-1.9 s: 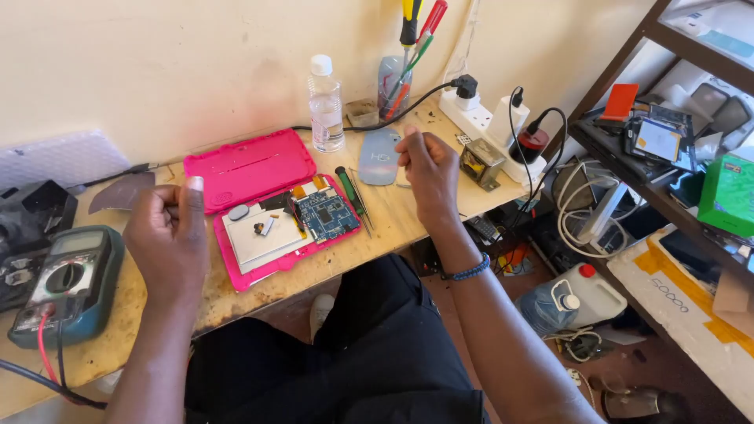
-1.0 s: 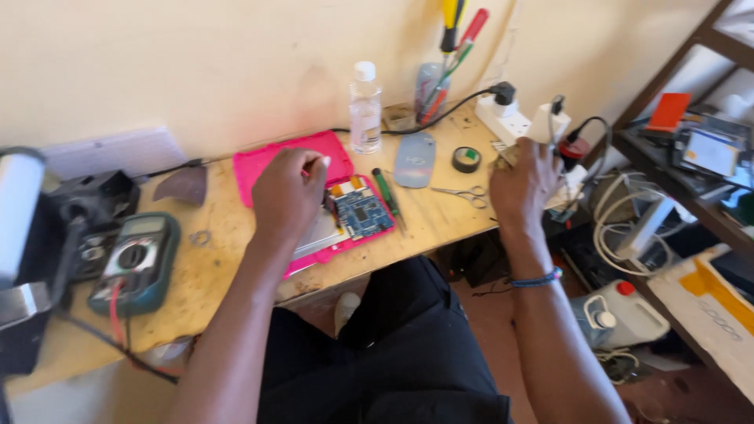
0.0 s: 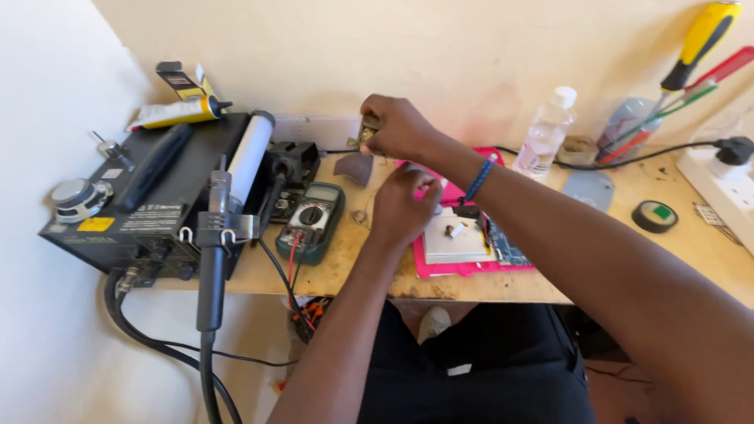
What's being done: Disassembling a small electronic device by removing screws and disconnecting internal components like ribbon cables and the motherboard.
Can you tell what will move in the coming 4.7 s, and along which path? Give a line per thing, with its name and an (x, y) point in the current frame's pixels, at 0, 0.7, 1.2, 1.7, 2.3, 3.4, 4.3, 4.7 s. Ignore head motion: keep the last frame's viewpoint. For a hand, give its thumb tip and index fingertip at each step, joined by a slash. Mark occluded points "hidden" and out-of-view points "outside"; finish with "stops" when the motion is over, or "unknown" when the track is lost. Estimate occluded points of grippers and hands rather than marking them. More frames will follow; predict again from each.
small metal transformer: (370, 132) (347, 163) (353, 157) stops
small green and black screwdriver: (547, 225) (547, 225) (547, 225) (547, 225) (549, 232) (554, 216) (501, 150) (497, 155)
left hand: (437, 185)/(435, 185) (430, 197)/(426, 200) (433, 170)/(431, 181) (426, 194)/(427, 188) (418, 202)/(422, 194) (409, 198)/(421, 195) (425, 144)/(426, 139) (428, 161)/(430, 153)
right hand: (361, 150)/(361, 117) (357, 164)/(340, 136) (443, 124)/(439, 116) (536, 174)/(531, 167) (527, 191)/(531, 189) (536, 188)/(538, 175) (509, 148)/(516, 137) (500, 153)/(512, 142)

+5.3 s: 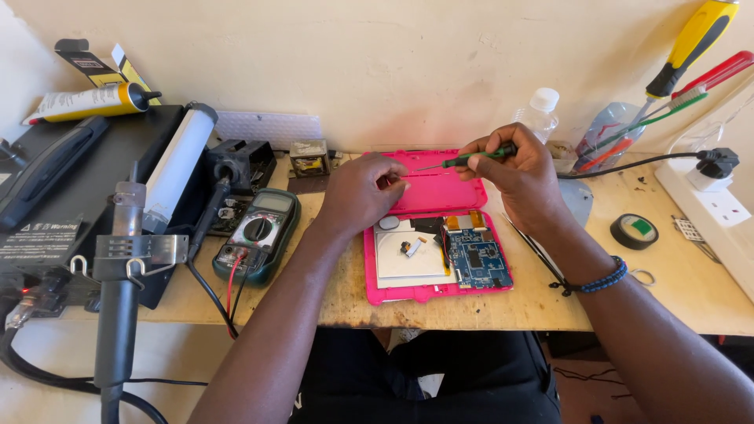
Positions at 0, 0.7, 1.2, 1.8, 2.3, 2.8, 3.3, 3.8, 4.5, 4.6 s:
small green and black screwdriver: (464, 160) (464, 159) (463, 158) (462, 158) (463, 160) (467, 156) (506, 153) (515, 157) (523, 162) (525, 162)
opened pink tablet with exposed circuit board: (436, 256) (436, 256) (436, 256) (436, 256) (436, 256) (436, 256) (436, 256) (436, 256) (436, 256) (459, 259)
left hand: (404, 184)/(405, 175) (407, 176)/(405, 165) (405, 174)/(406, 161) (405, 174)/(407, 166) (406, 175)/(407, 167) (404, 177)/(407, 163) (406, 189)/(409, 182) (408, 230)/(407, 220) (435, 235)/(434, 222) (473, 283)/(471, 248)
right hand: (470, 157)/(489, 147) (469, 161)/(490, 152) (470, 160)/(488, 152) (468, 161)/(489, 152) (467, 164)/(486, 155) (474, 157)/(489, 141) (520, 141)/(543, 113) (515, 149)/(528, 108) (517, 152)/(520, 111) (518, 156)/(525, 110)

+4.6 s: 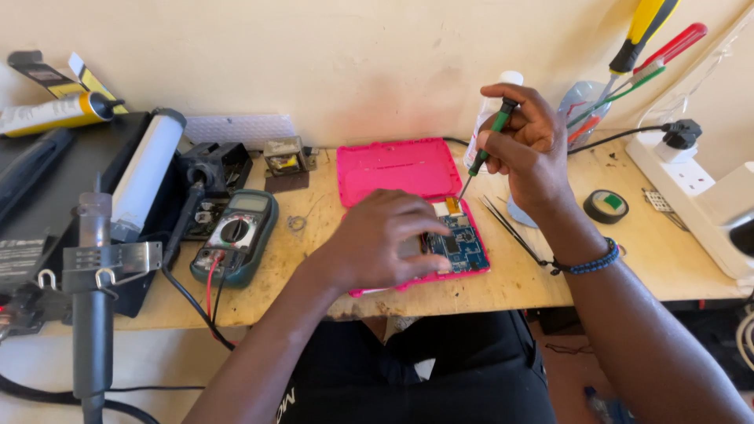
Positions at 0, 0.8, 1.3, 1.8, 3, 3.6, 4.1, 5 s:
small green and black screwdriver: (488, 145) (488, 148) (493, 146) (485, 150) (476, 172) (468, 191) (464, 195) (468, 203)
opened pink tablet with exposed circuit board: (430, 245) (413, 248) (413, 240) (376, 237) (392, 245) stops
left hand: (447, 268)/(444, 234) (439, 275)/(452, 238) (452, 282)/(474, 242) (447, 272)/(455, 244) (382, 177)/(381, 171) (353, 155)/(352, 154) (353, 154)/(352, 152) (411, 229)/(412, 217)
right hand: (484, 140)/(487, 94) (482, 144)/(482, 100) (490, 137)/(488, 101) (480, 145)/(479, 100) (462, 166)/(461, 118) (452, 189)/(453, 145) (450, 194)/(448, 154) (451, 199)/(449, 173)

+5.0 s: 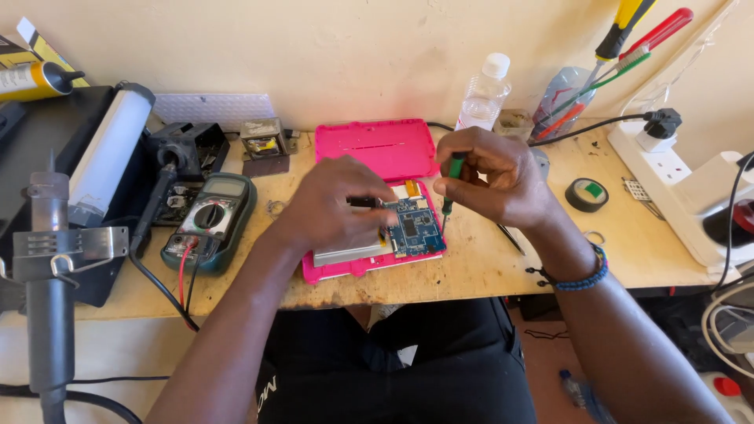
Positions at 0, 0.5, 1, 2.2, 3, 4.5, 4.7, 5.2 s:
small green and black screwdriver: (451, 188) (447, 191) (448, 197) (452, 204) (460, 198) (470, 172) (450, 135) (438, 133)
left hand: (393, 216)/(394, 203) (397, 244)/(401, 226) (396, 245)/(401, 229) (396, 246)/(399, 231) (397, 247)/(399, 231) (399, 248)/(400, 228) (399, 248)/(400, 230) (398, 254)/(399, 230)
right hand: (435, 184)/(433, 157) (438, 183)/(444, 175) (432, 177)/(426, 165) (447, 195)/(441, 192) (451, 200)/(445, 181) (470, 180)/(456, 145) (444, 146)/(463, 103) (434, 131)/(453, 103)

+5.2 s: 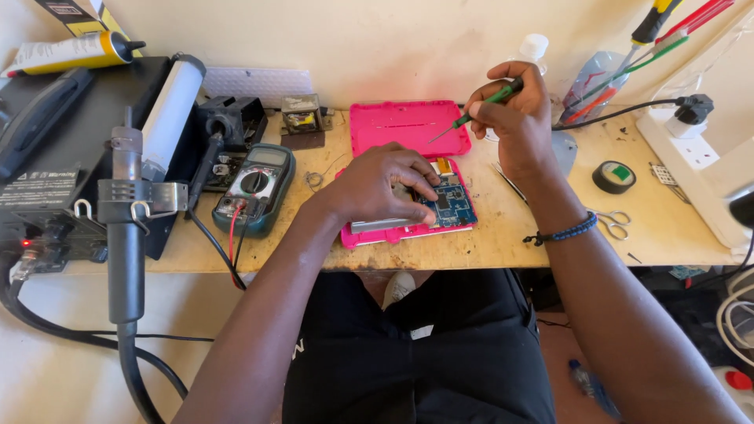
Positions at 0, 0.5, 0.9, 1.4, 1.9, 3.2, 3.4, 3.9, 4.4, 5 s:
small green and black screwdriver: (477, 110) (486, 112) (494, 117) (508, 162) (505, 165) (499, 165) (499, 167) (500, 167) stops
left hand: (434, 223)/(434, 202) (433, 231)/(436, 202) (433, 231)/(435, 202) (435, 233)/(435, 198) (437, 232)/(436, 198) (436, 232)/(436, 198) (435, 232)/(437, 199) (434, 230)/(436, 199) (435, 227)/(431, 201) (454, 231)/(449, 200)
right hand: (473, 107)/(493, 81) (480, 112)/(498, 82) (490, 115)/(505, 81) (495, 165)/(490, 132) (493, 165)/(491, 141) (482, 172)/(481, 136) (490, 160)/(494, 151) (498, 168)/(493, 162) (502, 165)/(491, 155) (506, 167)/(494, 154)

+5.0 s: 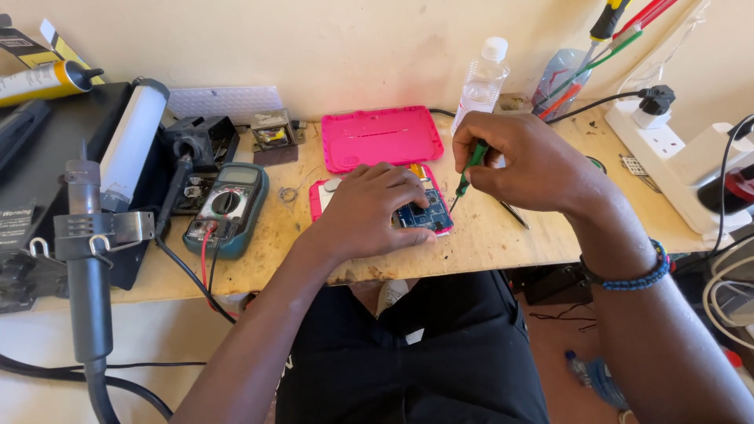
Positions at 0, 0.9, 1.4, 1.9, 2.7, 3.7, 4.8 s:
left hand: (428, 237)/(421, 206) (425, 230)/(419, 207) (426, 233)/(418, 209) (425, 234)/(419, 209) (424, 233)/(417, 210) (425, 233)/(416, 213) (422, 222)/(411, 219)
right hand: (471, 171)/(459, 160) (485, 162)/(475, 146) (472, 169)/(459, 160) (453, 165)/(454, 147) (465, 174)/(452, 165) (461, 176)/(451, 168) (463, 175)/(453, 152)

